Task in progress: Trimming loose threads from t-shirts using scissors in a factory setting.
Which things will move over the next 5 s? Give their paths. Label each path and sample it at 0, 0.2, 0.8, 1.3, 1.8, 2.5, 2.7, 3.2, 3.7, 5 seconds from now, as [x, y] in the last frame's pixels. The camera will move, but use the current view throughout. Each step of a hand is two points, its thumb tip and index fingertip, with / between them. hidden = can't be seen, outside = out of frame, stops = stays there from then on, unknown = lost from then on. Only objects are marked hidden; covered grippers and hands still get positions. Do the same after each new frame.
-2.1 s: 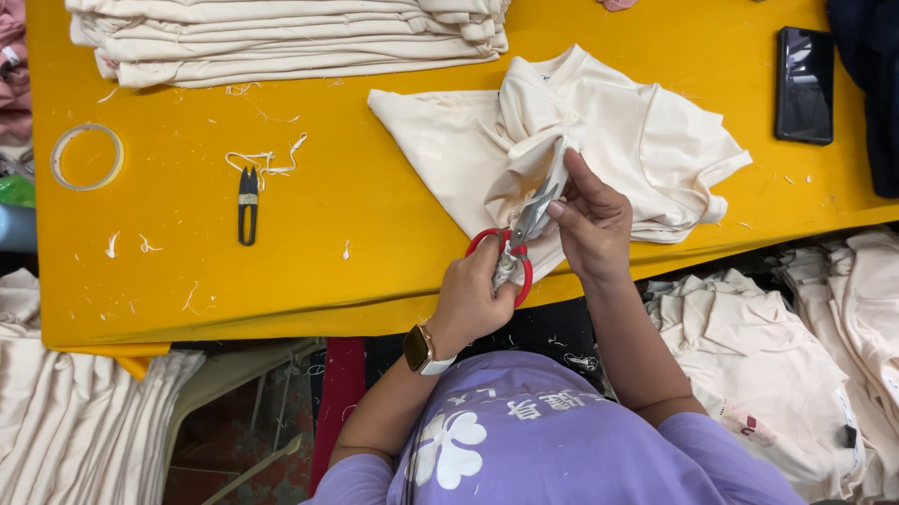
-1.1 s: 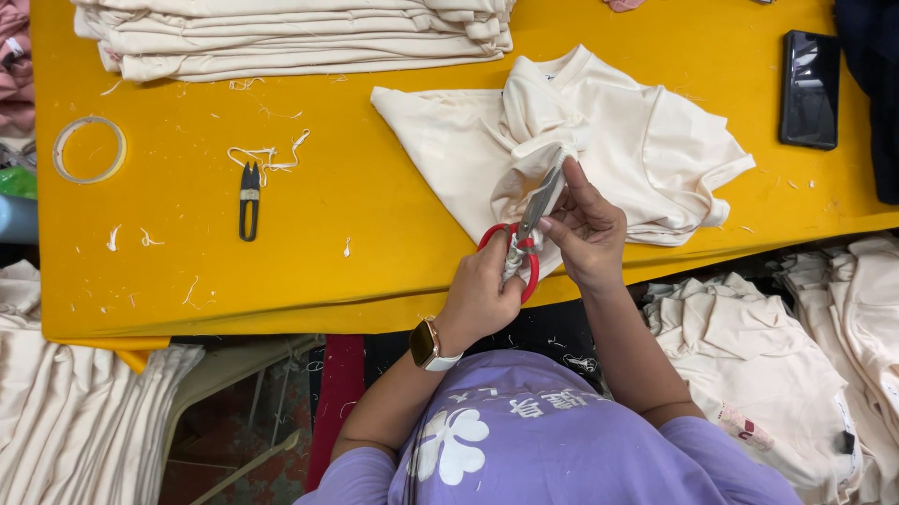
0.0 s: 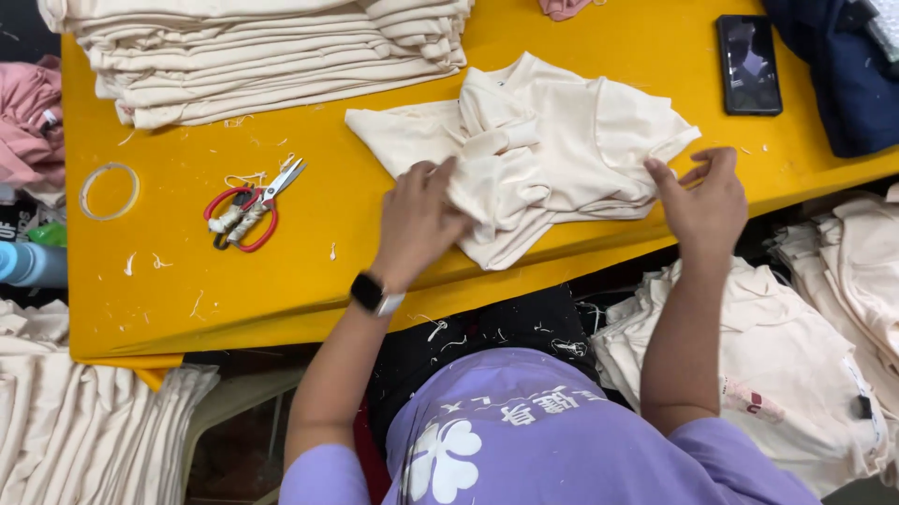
cream t-shirt with red logo: [548, 151] [518, 155] [468, 137] [480, 98] [473, 94] [479, 91] [486, 94] [486, 89] [481, 97] [481, 104]
red-handled scissors: [258, 208] [258, 208] [258, 208] [258, 208] [258, 208] [258, 208] [258, 208] [232, 189] [273, 198] [273, 198]
black thread snips: [232, 220] [232, 220] [232, 220] [232, 220] [232, 220] [232, 220] [232, 220] [236, 207] [209, 216] [209, 216]
left hand: [463, 209]/[444, 172] [292, 47]/[310, 23] outside [215, 30]/[165, 1] [418, 250]/[395, 229] [402, 226]/[384, 197] [311, 207]/[290, 184] [233, 219]/[220, 202] [398, 221]/[374, 190] [217, 218]/[216, 194]
right hand: [643, 163]/[677, 168] [732, 132]/[736, 128] unknown

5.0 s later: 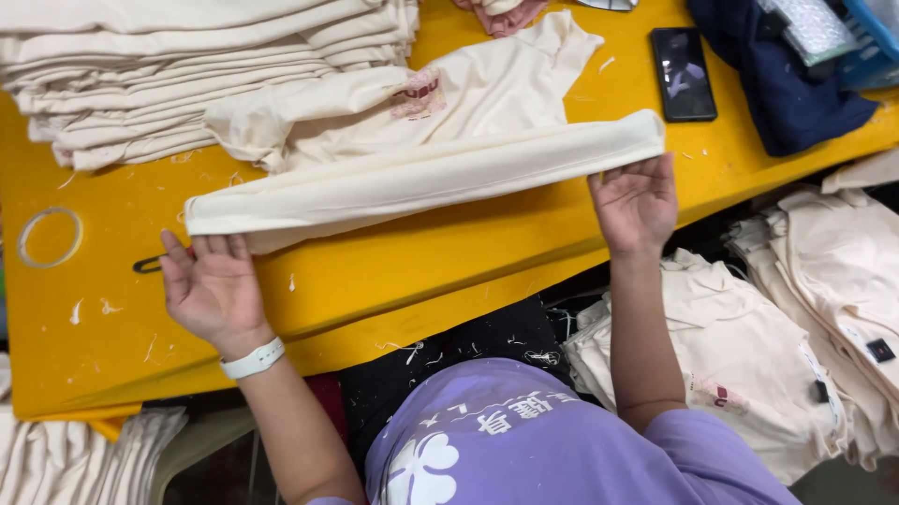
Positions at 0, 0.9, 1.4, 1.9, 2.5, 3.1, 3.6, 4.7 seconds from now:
cream t-shirt with red logo: [428, 133] [434, 136] [419, 159] [448, 172] [438, 166] [427, 134] [426, 130] [429, 126]
red-handled scissors: [228, 236] [228, 236] [228, 236] [228, 236] [228, 236] [235, 236] [342, 274] [416, 212]
left hand: [166, 262]/[164, 238] [241, 270]/[229, 215] [304, 293]/[276, 249] [228, 267]/[190, 247] [248, 263]/[230, 237] [227, 263]/[210, 248] [356, 294]/[339, 261] [435, 229]/[422, 211]
right hand: [669, 158]/[654, 138] [699, 114]/[684, 88] unknown

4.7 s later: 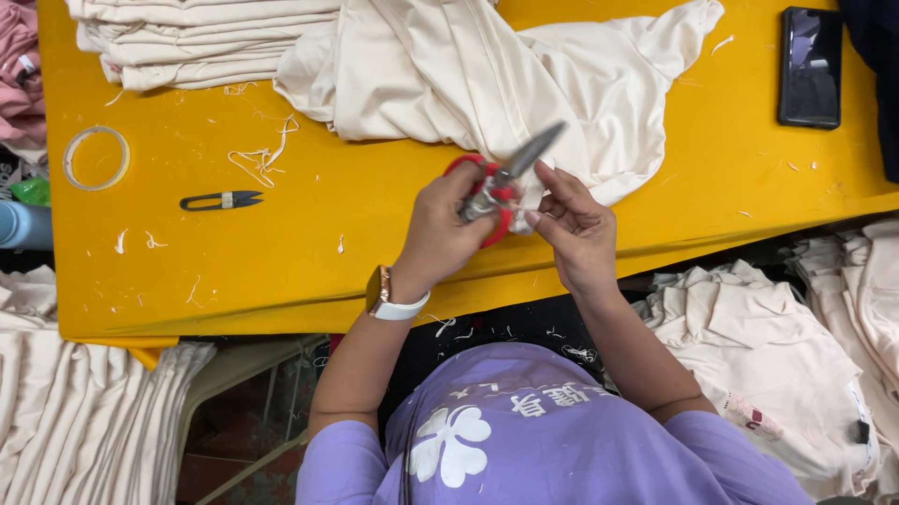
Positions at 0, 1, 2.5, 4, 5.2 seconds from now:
red-handled scissors: [494, 188] [475, 172] [454, 205] [496, 240] [481, 254]
left hand: [510, 209]/[501, 188] [507, 201]/[496, 183] [449, 227]/[451, 208] [486, 277]/[491, 243] [476, 279]/[472, 258]
right hand: [528, 217]/[547, 170] [532, 218]/[547, 172] [531, 211]/[550, 159] [538, 208]/[564, 157] [534, 210]/[563, 157]

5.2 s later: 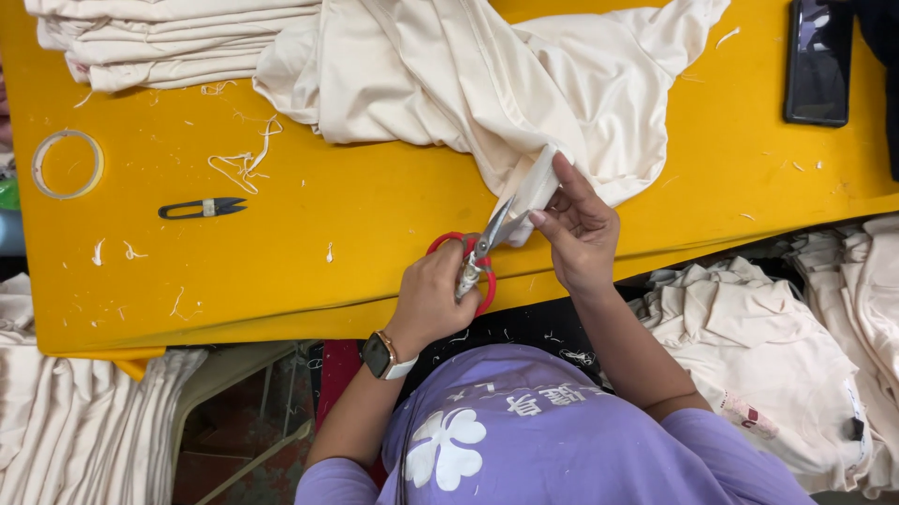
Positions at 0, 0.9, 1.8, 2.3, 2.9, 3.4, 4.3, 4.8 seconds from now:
red-handled scissors: [476, 260] [498, 250] [501, 252] [503, 249] [445, 241] [441, 267] [482, 266] [487, 261]
left hand: [471, 286]/[466, 265] [487, 284]/[487, 256] [490, 285]/[493, 262] [496, 283]/[496, 256] [487, 258]/[469, 239] [471, 286]/[461, 262] [473, 302]/[472, 278] [478, 299]/[480, 270]
right hand: [531, 215]/[561, 160] [527, 221]/[560, 165] [540, 215]/[559, 175] [533, 219]/[559, 168] [514, 223]/[510, 171] [491, 235]/[494, 186] [521, 228]/[539, 187] [523, 225]/[541, 182]

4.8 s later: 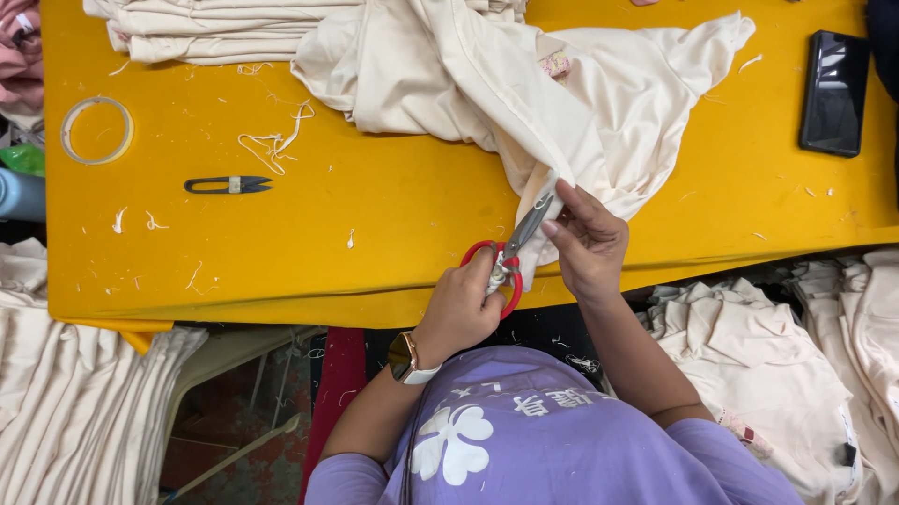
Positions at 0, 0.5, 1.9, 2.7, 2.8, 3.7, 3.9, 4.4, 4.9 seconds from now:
cream t-shirt with red logo: [534, 105] [532, 106] [514, 114] [520, 108] [519, 122] [529, 116] [531, 121] [519, 115] [525, 111]
red-handled scissors: [506, 258] [510, 256] [451, 278] [373, 295] [373, 297] [483, 176] [497, 189] [457, 238] [487, 238]
left hand: [494, 295]/[498, 267] [498, 290]/[501, 264] [471, 299]/[465, 282] [399, 325]/[394, 309] [396, 325]/[392, 310] [518, 209]/[492, 166] [512, 214]/[504, 198] [474, 259]/[470, 246] [494, 265]/[483, 243]
right hand: [543, 227]/[565, 185] [541, 228]/[567, 180] [491, 148]/[484, 116] [675, 57]/outside [671, 79]/outside [589, 149]/[626, 72] [613, 143]/[653, 66] [569, 155]/[578, 111] [560, 192]/[600, 131]

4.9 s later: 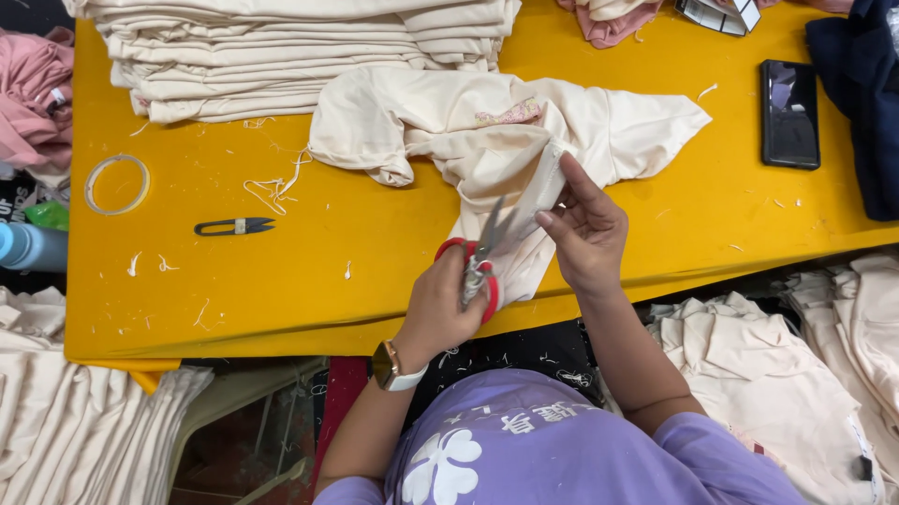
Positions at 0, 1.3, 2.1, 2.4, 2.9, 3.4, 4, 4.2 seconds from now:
red-handled scissors: [478, 264] [507, 249] [506, 241] [507, 237] [503, 232] [474, 230] [490, 262] [494, 258]
left hand: [485, 289]/[474, 269] [499, 279]/[501, 256] [507, 271]/[502, 247] [497, 269]/[500, 239] [498, 264]/[499, 233] [498, 262]/[482, 214] [488, 292]/[488, 258] [488, 291]/[488, 258]
right hand: [541, 217]/[571, 161] [535, 225]/[563, 173] [527, 232]/[552, 179] [529, 231]/[551, 178] [526, 230]/[545, 178] [535, 206]/[567, 135] [528, 214]/[559, 150] [527, 219]/[557, 154]

